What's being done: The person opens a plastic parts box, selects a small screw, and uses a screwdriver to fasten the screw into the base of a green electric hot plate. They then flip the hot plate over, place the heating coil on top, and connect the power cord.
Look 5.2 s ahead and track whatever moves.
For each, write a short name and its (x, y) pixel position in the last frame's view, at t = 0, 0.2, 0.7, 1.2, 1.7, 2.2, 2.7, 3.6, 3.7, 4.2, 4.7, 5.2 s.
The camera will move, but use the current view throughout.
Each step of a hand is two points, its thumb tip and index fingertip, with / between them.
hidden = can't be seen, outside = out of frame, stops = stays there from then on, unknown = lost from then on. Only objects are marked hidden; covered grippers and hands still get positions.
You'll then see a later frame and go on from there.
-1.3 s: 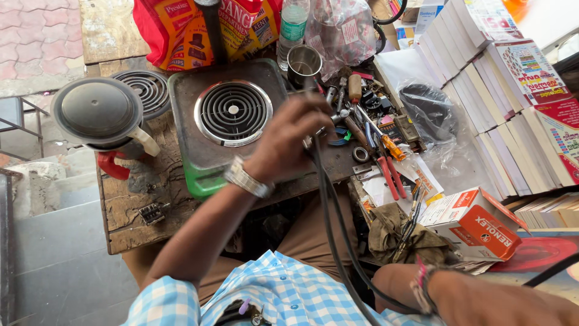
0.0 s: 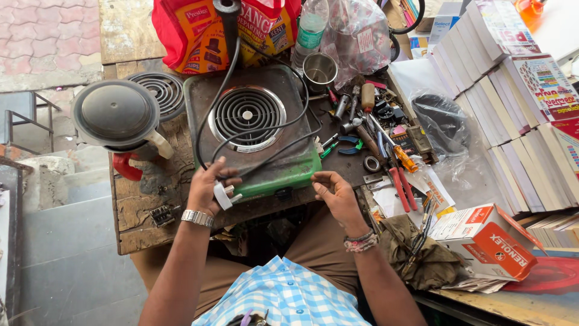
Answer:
black power cord with white plug: (249, 133) (244, 135) (235, 133) (240, 132) stops
orange-handled screwdriver: (400, 153) (400, 153) (400, 153) (400, 153) (400, 153) (400, 153) (399, 153) (337, 146) stops
red-handled pliers: (400, 183) (400, 183) (400, 183) (400, 183) (400, 183) (400, 183) (398, 181) (395, 177) (397, 180) (403, 170) (350, 138) (353, 143)
left hand: (222, 158)/(220, 164) (209, 168)/(193, 163) (209, 191)/(183, 171) (220, 200)/(202, 183) (252, 219)/(237, 197) outside/(335, 319) outside (288, 182)/(277, 151) (288, 181)/(275, 149) (288, 180)/(275, 153) (290, 178)/(277, 153) (327, 241)/(331, 208)
right hand: (315, 185)/(313, 177) (310, 186)/(312, 172) (296, 197)/(297, 185) (310, 201)/(314, 188) (314, 196)/(321, 173) (302, 228)/(304, 207) (399, 167)/(407, 154) (385, 183)/(399, 173) (392, 193)/(408, 181) (396, 182)/(402, 174) (345, 167)/(350, 155) (304, 221)/(281, 208)

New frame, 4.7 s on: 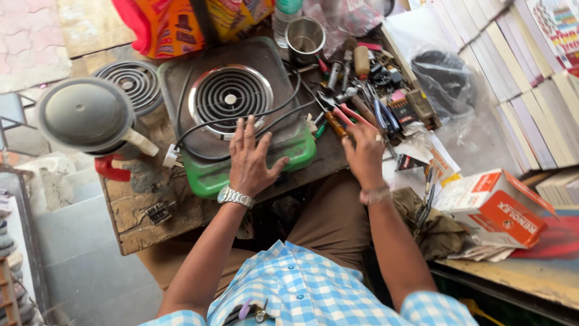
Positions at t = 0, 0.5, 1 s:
left hand: (284, 160)/(268, 135) (326, 226)/(328, 191) (298, 227)/(305, 175)
right hand: (342, 143)/(347, 129) (301, 207)/(276, 194) (299, 221)/(285, 191)

